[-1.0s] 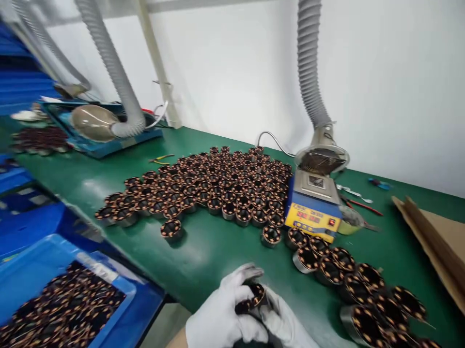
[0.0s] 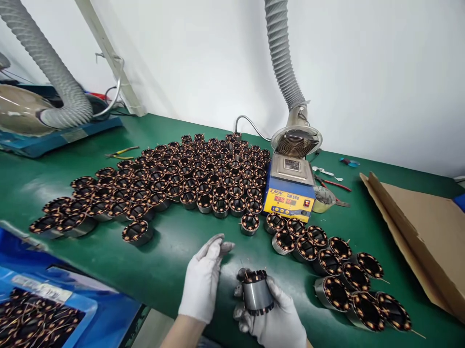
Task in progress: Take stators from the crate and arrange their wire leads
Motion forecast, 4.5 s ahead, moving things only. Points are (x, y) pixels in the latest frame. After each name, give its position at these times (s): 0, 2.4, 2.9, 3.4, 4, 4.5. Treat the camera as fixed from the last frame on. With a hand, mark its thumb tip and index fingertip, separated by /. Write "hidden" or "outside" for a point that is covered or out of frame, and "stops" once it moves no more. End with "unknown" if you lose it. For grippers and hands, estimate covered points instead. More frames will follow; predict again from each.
copper-wound stator: (257, 292) (253, 324) (257, 329) (257, 324) (246, 300) (254, 297)
left hand: (229, 250)/(230, 242) (262, 330)/(266, 321) unknown
right hand: (267, 277)/(242, 276) (305, 278)/(297, 283) (270, 322)/(275, 319) (318, 285)/(306, 289) (238, 304)/(245, 279) (241, 302)/(255, 282)

